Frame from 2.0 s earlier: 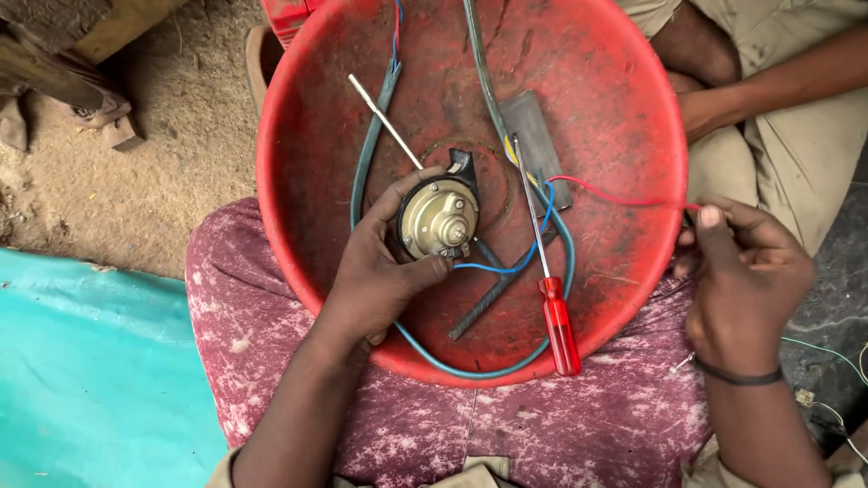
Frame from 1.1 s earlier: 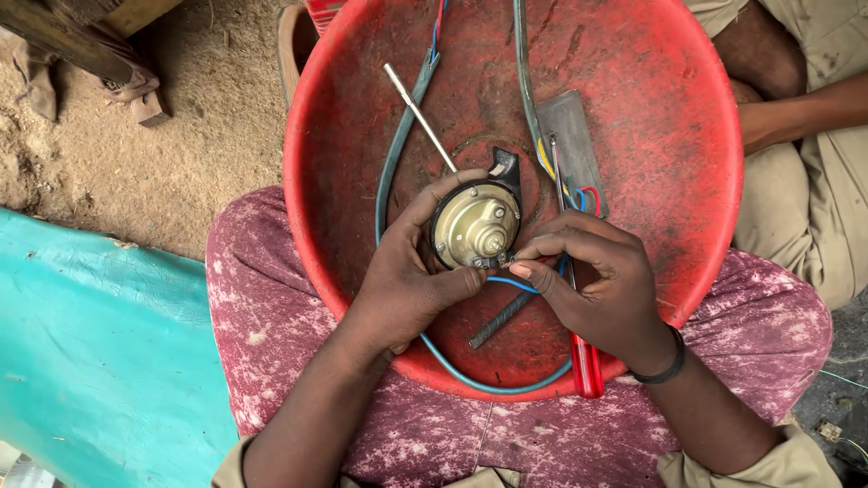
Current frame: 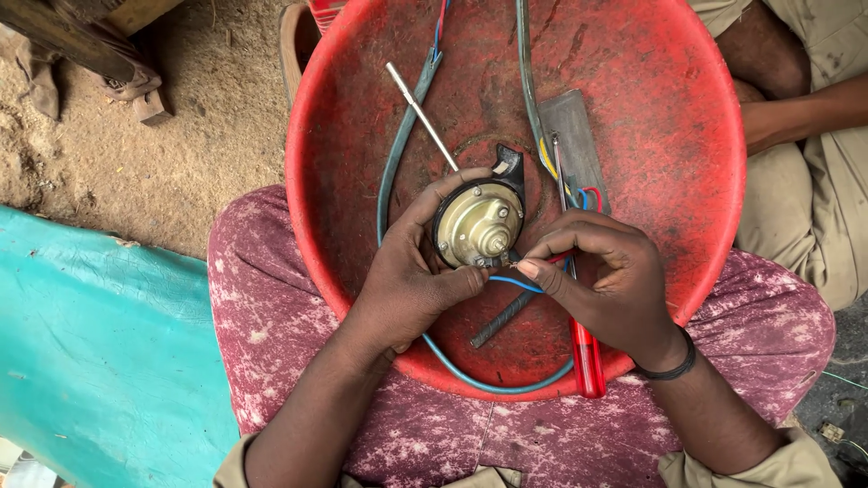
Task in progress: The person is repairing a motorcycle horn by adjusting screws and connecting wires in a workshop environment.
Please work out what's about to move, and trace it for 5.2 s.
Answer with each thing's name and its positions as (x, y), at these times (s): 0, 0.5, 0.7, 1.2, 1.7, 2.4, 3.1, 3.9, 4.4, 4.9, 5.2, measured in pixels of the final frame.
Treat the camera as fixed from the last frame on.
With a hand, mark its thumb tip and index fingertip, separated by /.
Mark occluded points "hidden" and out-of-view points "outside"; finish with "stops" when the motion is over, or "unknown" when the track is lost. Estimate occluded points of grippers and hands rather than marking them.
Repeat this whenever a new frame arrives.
round brass and black motorcycle horn: (479, 224) (480, 223) (483, 223) (480, 222) (464, 215) (461, 214) (462, 217) (464, 215) (460, 216) (459, 221) (462, 224)
red-handled screwdriver: (572, 271) (572, 271) (572, 271) (572, 271) (572, 271) (769, 356) (626, 343) (624, 344) (632, 337) (640, 339) (635, 351)
red wire: (598, 199) (599, 200) (600, 200) (599, 199) (671, 227) stops
blue wire: (521, 285) (522, 284) (522, 284) (520, 282) (543, 284) (544, 281) (549, 282) (554, 278) (549, 271) stops
left hand: (492, 285)/(486, 173) (495, 285)/(488, 174) (497, 285)/(489, 175) (492, 284)/(487, 174) (480, 266)/(473, 165) (470, 260)/(470, 164) (474, 268)/(473, 169) (474, 261)/(476, 167) (466, 259)/(474, 172) (472, 256)/(472, 177) (469, 262)/(476, 180)
right hand: (525, 271)/(534, 264) (522, 269)/(531, 262) (523, 268)/(532, 262) (522, 269)/(530, 261) (655, 276)/(662, 270) (826, 402)/(829, 360) (657, 393)/(672, 349) (647, 395)/(666, 350) (679, 388)/(675, 352) (685, 394)/(693, 349) (694, 407)/(704, 367)

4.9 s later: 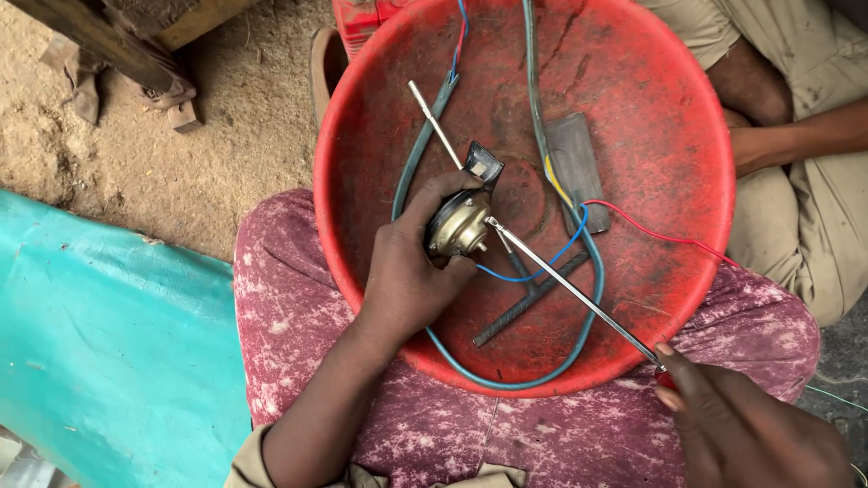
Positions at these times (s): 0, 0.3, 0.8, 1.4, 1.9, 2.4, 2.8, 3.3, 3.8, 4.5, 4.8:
round brass and black motorcycle horn: (458, 222) (461, 225) (458, 225) (453, 219) (479, 224) (479, 223) (481, 224) (485, 224) (487, 228) (465, 217) (461, 213)
red-handled screwdriver: (627, 333) (624, 351) (593, 352) (620, 349) (563, 215) (563, 215) (563, 215) (563, 215) (563, 215) (563, 215) (559, 228)
red wire: (656, 236) (656, 236) (656, 236) (656, 236) (656, 236) (607, 206) (598, 211) (594, 210) (596, 212) (636, 230) (662, 229)
blue wire: (540, 272) (539, 275) (539, 273) (538, 277) (541, 283) (545, 284) (536, 293) (535, 291) (535, 294) (541, 282) (542, 279)
left hand: (470, 256)/(472, 181) (467, 262)/(475, 183) (464, 256)/(467, 183) (465, 259)/(460, 179) (489, 271)/(490, 177) (490, 274)/(485, 177) (492, 276)/(484, 175) (497, 278)/(488, 176) (496, 278)/(491, 178) (482, 261)/(467, 172) (478, 257)/(467, 173)
right hand: (672, 393)/(679, 350) (682, 411)/(691, 373) (647, 410)/(642, 371) (692, 397)/(645, 368) (722, 301)/(757, 286) (606, 248)/(610, 251) (535, 265)/(531, 254) (524, 267)/(528, 257) (524, 270)/(529, 260) (654, 235)/(665, 213) (594, 295)/(626, 253)

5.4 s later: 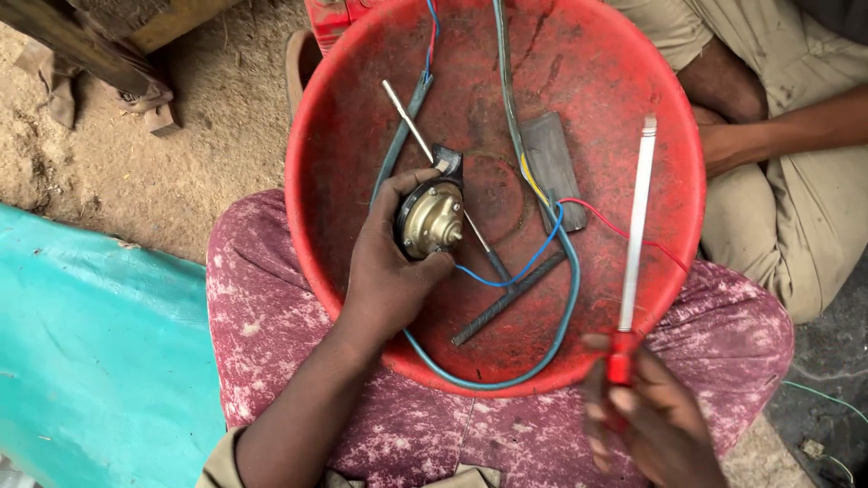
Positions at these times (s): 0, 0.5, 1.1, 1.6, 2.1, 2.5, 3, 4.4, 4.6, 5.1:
red-handled screwdriver: (629, 291) (569, 312) (564, 319) (564, 320) (565, 321) (566, 321) (577, 311) (566, 325) (572, 319) (581, 313)
right hand: (636, 395)/(605, 338) (599, 378)/(611, 335) (608, 374)/(610, 337) (611, 373)/(605, 340) (612, 370)/(605, 339) (616, 369)/(605, 337) (624, 367)/(612, 335) (622, 376)/(601, 339) (635, 364)/(598, 329) (620, 368)/(608, 310)

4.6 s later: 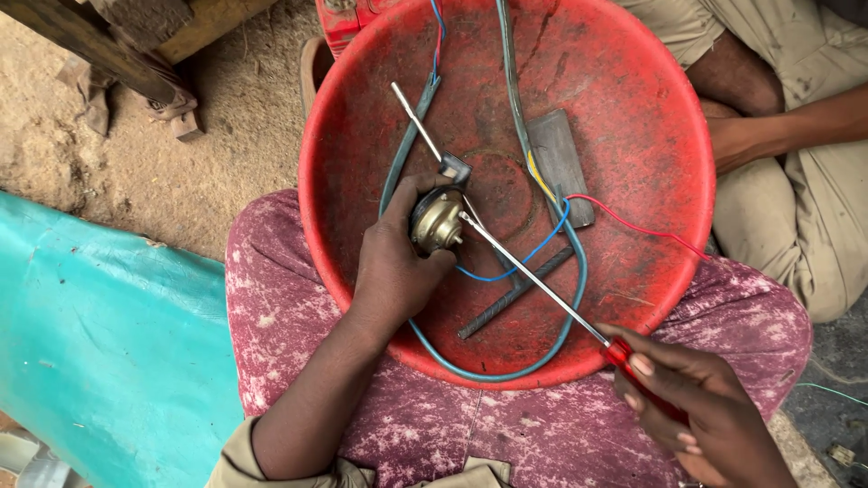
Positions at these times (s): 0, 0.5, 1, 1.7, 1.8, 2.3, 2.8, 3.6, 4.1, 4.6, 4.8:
round brass and black motorcycle horn: (438, 218) (430, 215) (439, 221) (440, 209) (442, 211) (451, 212) (467, 213) (470, 218) (449, 209) (452, 219) (455, 220)
red-handled screwdriver: (579, 319) (582, 308) (595, 334) (570, 285) (523, 229) (523, 229) (523, 229) (523, 229) (523, 229) (556, 256) (637, 267)
red wire: (637, 229) (637, 229) (637, 229) (637, 229) (637, 229) (605, 223) (583, 208) (581, 209) (642, 235) stops
blue wire: (518, 267) (516, 267) (518, 265) (517, 264) (521, 266) (518, 263) (504, 277) (505, 282) (518, 267) (536, 282) (539, 280)
left hand: (447, 254)/(445, 184) (444, 252)/(435, 181) (451, 253)/(445, 180) (461, 250)/(441, 171) (463, 246)/(443, 169) (468, 255)/(451, 169) (478, 261)/(468, 168) (484, 266)/(474, 173) (468, 253)/(449, 171) (472, 261)/(452, 176) (473, 259)/(455, 179)
right hand: (646, 367)/(609, 331) (626, 368)/(614, 309) (651, 364)/(631, 317) (619, 349)/(624, 300) (643, 333)/(652, 294) (635, 245)/(632, 239) (509, 260)/(511, 255) (508, 259)/(515, 261) (657, 269)/(659, 269) (584, 306)/(579, 262) (703, 318)/(682, 283)

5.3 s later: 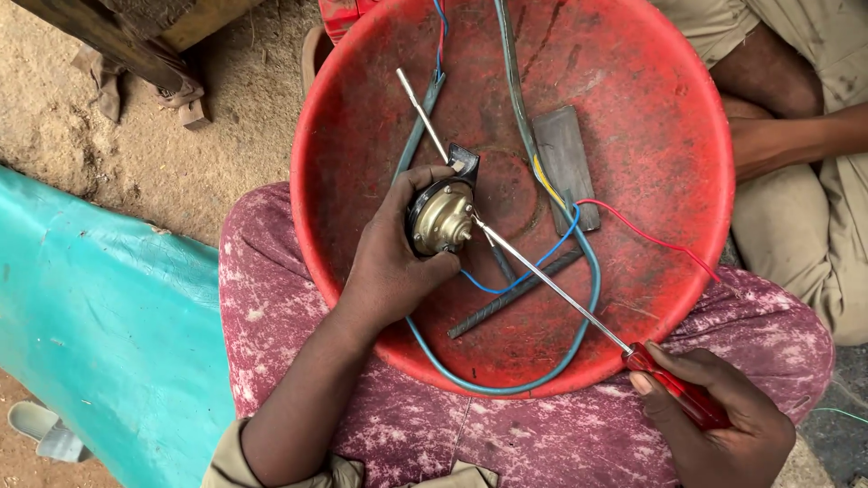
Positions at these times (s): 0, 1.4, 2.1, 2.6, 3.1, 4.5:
round brass and black motorcycle horn: (442, 216) (439, 218) (424, 221) (431, 215) (426, 217) (441, 217)
red-handled screwdriver: (602, 328) (607, 316) (598, 310) (644, 310) (664, 325) (596, 319)
blue wire: (523, 277) (524, 270) (520, 267) (528, 260) (574, 286) (574, 286)
left hand: (456, 262)/(448, 174) (451, 258)/(446, 171) (438, 254)/(432, 169) (444, 258)/(435, 167) (442, 253)/(431, 171) (457, 249)/(451, 179)
right hand: (641, 383)/(660, 347) (664, 376)/(646, 326) (673, 365)/(671, 315) (678, 360)/(684, 301) (712, 386)/(697, 337) (653, 377)/(633, 344)

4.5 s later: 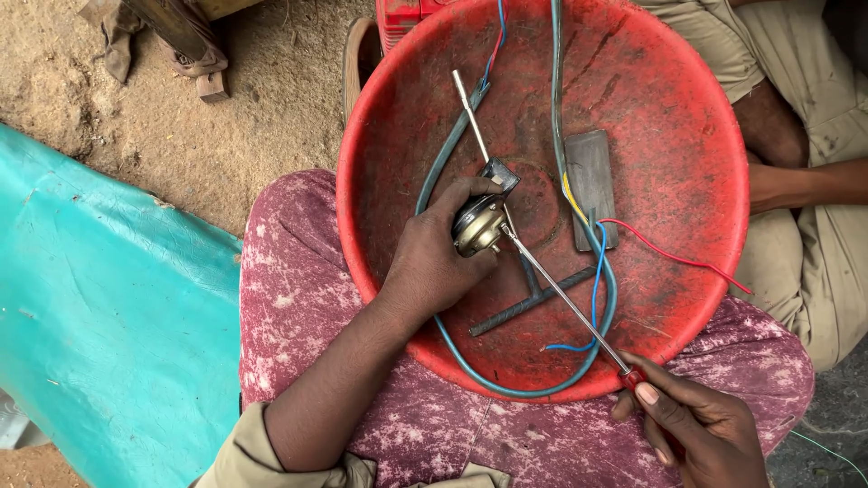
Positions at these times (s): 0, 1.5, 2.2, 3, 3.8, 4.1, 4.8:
round brass and black motorcycle horn: (480, 224) (488, 225) (488, 220) (533, 253) (541, 257) stops
red-handled screwdriver: (597, 335) (630, 341) (572, 231) stops
red wire: (675, 258) (675, 258) (675, 258) (675, 258) (675, 258) (683, 264) (630, 242)
blue wire: (595, 305) (595, 305) (592, 299) (589, 279) (590, 320) (588, 319) (584, 325)
left hand: (492, 256)/(495, 188) (498, 257)/(509, 190) (483, 250)/(489, 180) (548, 286)/(533, 208) (563, 297)/(543, 215) (562, 296)/(543, 213) (559, 304)/(550, 212)
right hand: (650, 394)/(631, 362) (654, 398)/(667, 355) (565, 355)/(557, 347) (557, 311)/(558, 304) (657, 303)/(665, 302) (754, 308)/(783, 304) (592, 310)/(599, 303)

